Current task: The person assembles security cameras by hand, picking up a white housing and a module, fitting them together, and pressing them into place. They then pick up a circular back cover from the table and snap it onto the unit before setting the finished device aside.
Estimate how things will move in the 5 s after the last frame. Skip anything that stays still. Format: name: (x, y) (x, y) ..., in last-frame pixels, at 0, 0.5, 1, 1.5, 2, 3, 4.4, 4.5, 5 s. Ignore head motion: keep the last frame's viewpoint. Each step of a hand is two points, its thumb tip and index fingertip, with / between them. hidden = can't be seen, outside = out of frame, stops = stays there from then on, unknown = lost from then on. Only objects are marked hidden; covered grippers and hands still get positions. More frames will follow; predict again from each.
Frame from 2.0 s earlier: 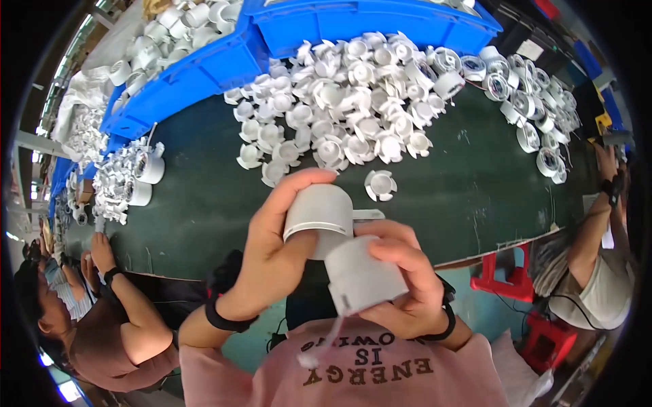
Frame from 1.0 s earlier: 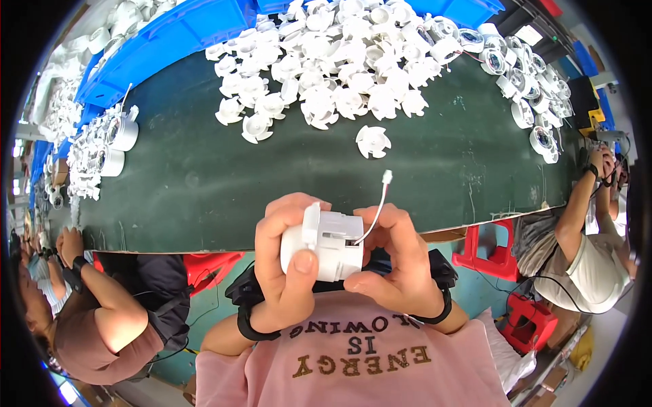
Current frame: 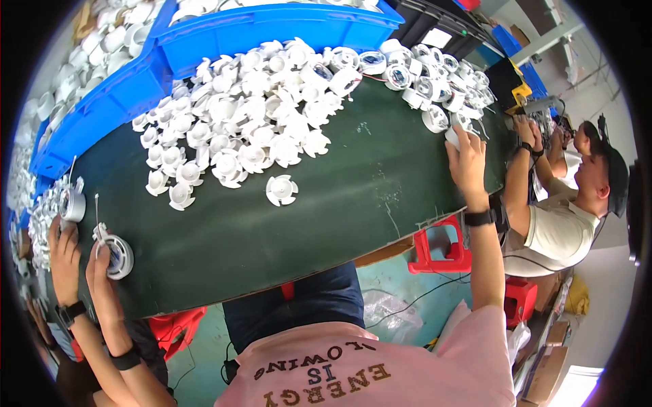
white cylindrical wired inner assembly: (111, 256) (99, 251) stops
round white wired motor module: (455, 135) (326, 135) (384, 148) (370, 147) (221, 278) (223, 284) (258, 308) (249, 300) (339, 245)
white fan impeller: hidden hidden (370, 158) (366, 155) (229, 259) (257, 272) hidden hidden hidden
white cylindrical inner sleeve: hidden hidden hidden hidden hidden (288, 237) (283, 301) (274, 296) (336, 225)
left hand: (100, 251)/(104, 236) (217, 280)/(212, 258) (220, 275)/(225, 261) (253, 271)/(253, 250) (238, 290)/(218, 244) (223, 265)/(242, 249) (261, 308)/(255, 272) (251, 299)/(252, 268) (245, 228)/(231, 150)
right hand: (448, 144)/(455, 127) (341, 147)/(332, 115) (392, 156)/(390, 127) (378, 164)/(370, 132) (282, 140)/(241, 109) (304, 251)/(278, 182) (276, 312)/(273, 270) (274, 312)/(267, 270) (320, 256)/(350, 188)

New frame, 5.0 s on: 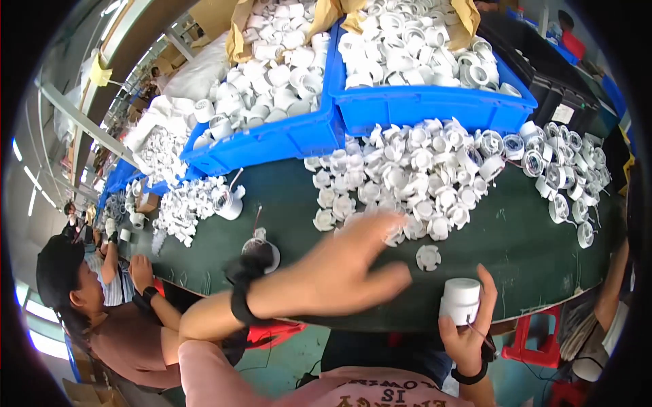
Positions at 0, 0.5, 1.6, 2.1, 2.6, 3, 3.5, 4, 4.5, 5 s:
round white wired motor module: (458, 311) (455, 318) (449, 309) (448, 312) (451, 304) (407, 329) (405, 321) (389, 336) (326, 306) (249, 261)
white cylindrical inner sleeve: (461, 295) (458, 306) (452, 301) (451, 302) (446, 289) (389, 317) (390, 319) hidden hidden hidden
white outer housing with hinge arm: hidden hidden hidden (275, 82) (360, 164) (392, 246) (372, 315) (374, 333) (334, 306) (260, 265)
white outer housing with hinge arm: hidden hidden hidden (276, 59) (367, 131) (348, 147) stops
round white wired motor module: (585, 235) (585, 235) (585, 235) (585, 235) (585, 235) (585, 235) (585, 235) (585, 235) (585, 235) (577, 247)
left hand: (399, 280)/(405, 220) (301, 124)/(315, 91) (307, 117)/(314, 104) (275, 83)/(276, 74) (351, 155)/(354, 148) (370, 242)/(370, 219) (378, 306)/(392, 282) (378, 350)/(390, 301) (327, 299)/(333, 278) (238, 258)/(238, 251)
right hand: (441, 317)/(481, 268) (433, 325)/(472, 291) (425, 323)/(466, 286) (425, 323)/(466, 282) (433, 309)/(463, 269) (387, 350)/(409, 297) (391, 345)/(415, 296) (375, 366)/(397, 310) (461, 306)/(478, 272) (572, 245)/(582, 223)

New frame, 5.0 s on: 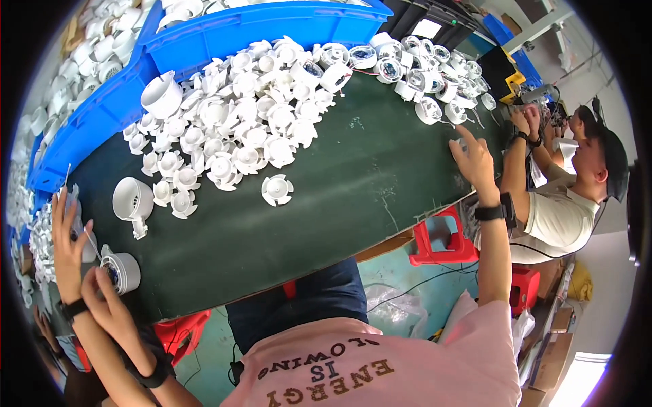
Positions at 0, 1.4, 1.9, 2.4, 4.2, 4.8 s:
round white wired motor module: (111, 274) (64, 285) stops
white outer housing with hinge arm: (120, 273) (71, 285) stops
round white wired motor module: (461, 146) (381, 145) (374, 148) (356, 151) (225, 299) (235, 295)
white fan impeller: hidden (365, 154) (364, 156) (347, 152) (241, 293) (245, 292)
right hand: (456, 145)/(463, 124) (386, 152)/(387, 127) (381, 155)/(380, 129) (361, 156)/(354, 126) (262, 330)/(235, 291) (264, 313)/(243, 268)

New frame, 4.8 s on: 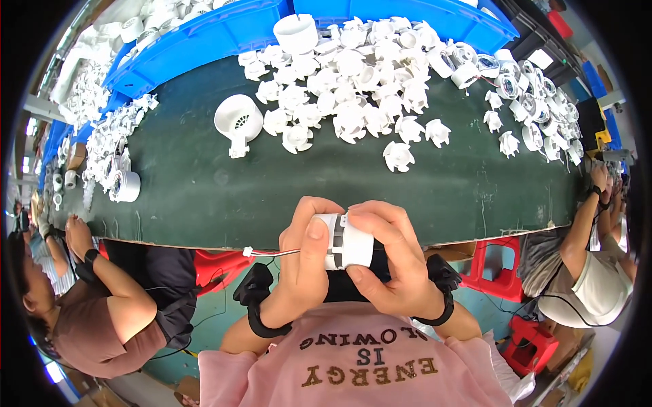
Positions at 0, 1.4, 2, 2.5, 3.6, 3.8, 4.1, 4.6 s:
white outer housing with hinge arm: (238, 118) (233, 115) (340, 231) (336, 248) (169, 181) stops
round white wired motor module: (326, 242) (389, 214) (374, 237) (364, 251) (156, 180) stops
white cylindrical inner sleeve: (357, 242) (373, 206) (361, 233) hidden hidden hidden hidden hidden
white fan impeller: (508, 143) (508, 143) (508, 143) (508, 143) (502, 146) (511, 151) (511, 167) (513, 167)
white fan impeller: (493, 120) (493, 120) (493, 120) (493, 120) (493, 120) (493, 120) (493, 120) (500, 137)
left hand: (317, 221)/(335, 215) (237, 141)/(212, 129) (326, 262)/(325, 216) (365, 275)/(334, 189) (149, 178)/(151, 169) (141, 194)/(124, 181) (330, 218)/(341, 180) (406, 145)/(410, 127)
right hand: (352, 268)/(355, 215) (368, 241)/(396, 179) (372, 266)/(376, 197) (360, 279)/(368, 221) (498, 156)/(507, 135) (509, 154)/(509, 145) (521, 158)/(523, 156) (502, 144)/(502, 133)

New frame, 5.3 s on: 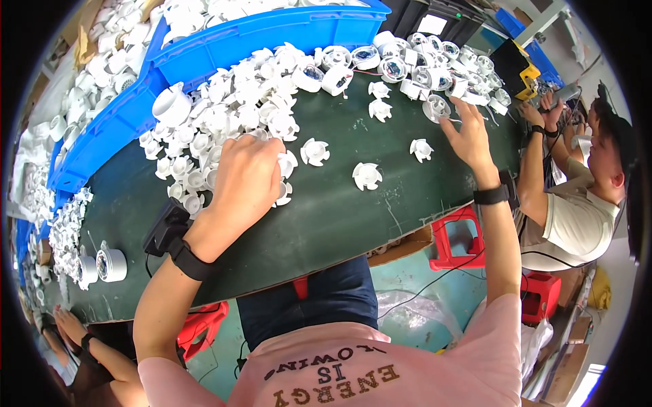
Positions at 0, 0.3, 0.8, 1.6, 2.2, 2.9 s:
round white wired motor module: (436, 108) (434, 108) (434, 107) (434, 109) (452, 140) (435, 139)
left hand: (271, 158)/(276, 155) (280, 149)/(278, 149) (293, 145)/(296, 128) (252, 109)/(251, 105) (179, 328)/(180, 334) (217, 310)/(206, 299)
right hand: (443, 116)/(452, 98) (429, 116)/(440, 98) (429, 117)/(441, 99) (425, 113)/(441, 99) (459, 137)/(459, 123) (441, 144)/(440, 122)

